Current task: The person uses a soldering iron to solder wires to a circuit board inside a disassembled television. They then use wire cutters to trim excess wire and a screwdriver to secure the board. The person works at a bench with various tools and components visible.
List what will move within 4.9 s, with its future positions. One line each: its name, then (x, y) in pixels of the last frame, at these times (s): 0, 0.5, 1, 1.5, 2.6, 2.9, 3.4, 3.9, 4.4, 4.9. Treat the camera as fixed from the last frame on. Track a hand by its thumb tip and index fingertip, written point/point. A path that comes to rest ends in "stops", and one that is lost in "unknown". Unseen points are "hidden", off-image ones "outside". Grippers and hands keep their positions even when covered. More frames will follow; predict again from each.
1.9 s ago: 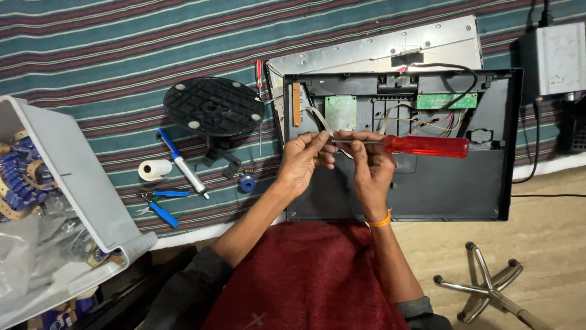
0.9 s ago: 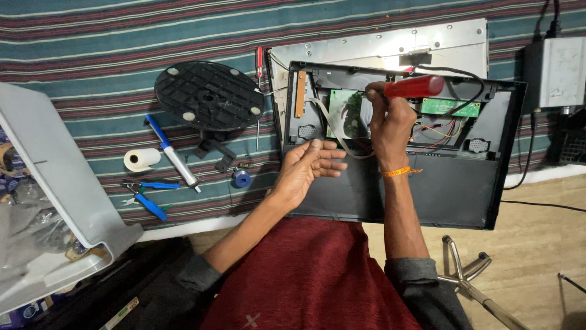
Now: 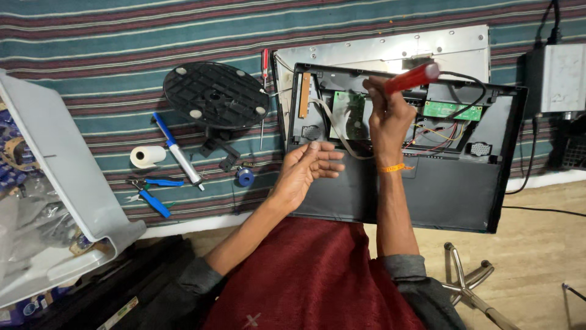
large red-handled screwdriver: (401, 82) (405, 84) (400, 83) (456, 128) (420, 137) (401, 91) (375, 82) (361, 70) (382, 67) (378, 73)
left hand: (314, 144)/(332, 149) (314, 145)/(331, 140) (323, 140)/(332, 168) (322, 135)/(324, 151) (328, 134)/(341, 143) (327, 138)/(336, 141) (319, 117)/(326, 118) (396, 68)/(376, 48) (390, 101)/(388, 59) (376, 115)/(378, 57)
right hand: (372, 87)/(374, 78) (376, 91)/(376, 83) (369, 87)/(377, 91) (401, 113)/(400, 108) (361, 138)/(358, 136) (363, 94)/(361, 94) (348, 91)/(351, 87) (396, 86)/(393, 75) (367, 53)/(388, 58) (364, 71)/(382, 52)

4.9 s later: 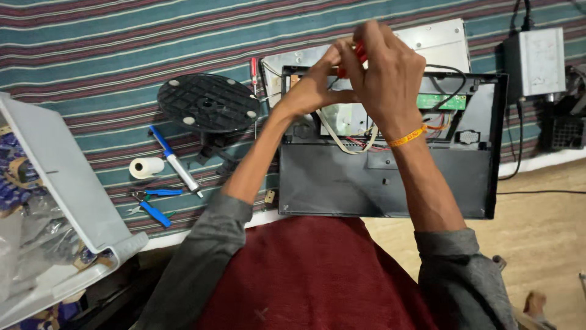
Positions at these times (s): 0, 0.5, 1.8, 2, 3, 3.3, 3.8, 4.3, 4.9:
large red-handled screwdriver: (353, 57) (336, 57) (344, 60) (351, 54) (388, 75) (379, 74) (380, 68) (384, 61) (401, 103)
left hand: (357, 100)/(353, 45) (309, 79)/(285, 57) (296, 81)/(288, 67) (299, 84)/(292, 71) (303, 87)/(297, 71) (305, 87)/(297, 69) (305, 84)/(298, 68) (306, 85)/(299, 69) (310, 88)/(297, 68)
right hand: (337, 53)/(351, 33) (313, 66)/(322, 16) (320, 70)/(343, 36) (327, 67)/(351, 34) (386, 76)/(407, 49) (381, 86)/(383, 61) (373, 69)/(392, 30) (366, 64)/(395, 37) (391, 105)/(422, 85)

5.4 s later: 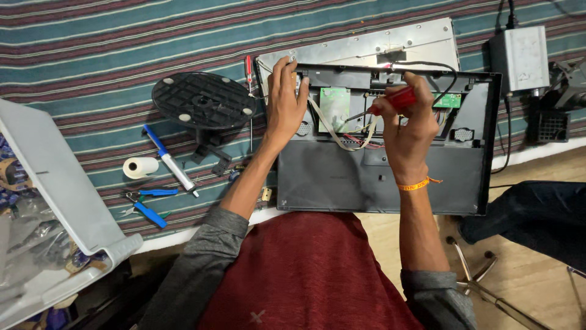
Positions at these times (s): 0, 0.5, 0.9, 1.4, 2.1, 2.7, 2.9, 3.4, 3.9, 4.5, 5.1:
large red-handled screwdriver: (388, 103) (374, 95) (403, 79) outside stops
black TV back cover with circuit boards: (387, 139) (387, 139) (385, 143) (387, 145) (411, 147) (457, 142) (433, 139) (441, 142) (475, 141) (456, 128) (417, 133)
left hand: (305, 81)/(295, 64) (307, 81)/(296, 63) (307, 79)/(297, 63) (277, 144)/(288, 124) (287, 179)/(307, 158) (333, 191)/(343, 170) (341, 193)/(351, 170) (334, 196)/(347, 170) (408, 197)/(437, 185) (423, 189)/(399, 124) (353, 175)/(328, 142)
right hand: (380, 97)/(408, 73) (352, 101)/(384, 77) (386, 69)/(423, 58) (409, 10)/outside (556, 195)/(544, 185) outside outside/(572, 153) (476, 103)/(476, 98) (463, 113)/(458, 100) (460, 91)/(458, 80) (302, 76)/(302, 69)

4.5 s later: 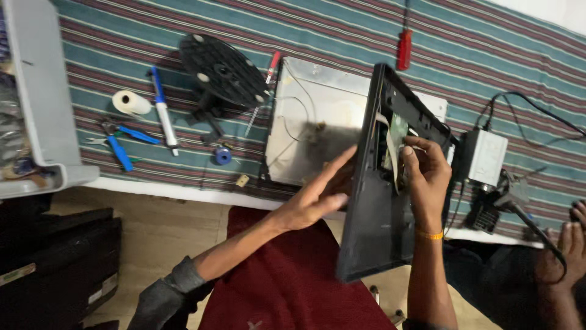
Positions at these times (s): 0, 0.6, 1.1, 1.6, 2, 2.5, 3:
black TV back cover with circuit boards: (394, 174) (363, 167) (361, 178) (360, 182) (352, 167) stops
left hand: (350, 207)/(352, 149) (303, 181)/(294, 147) (294, 189)/(290, 153) (284, 184)/(280, 149) (278, 150)/(276, 126) (299, 141)/(304, 135) (293, 143)/(304, 133)
right hand: (407, 146)/(408, 138) (295, 83)/(298, 77) (295, 90)/(301, 88) (286, 49)/(282, 50) (318, 139)/(323, 131) (320, 152)/(318, 142) (307, 151)/(313, 142)

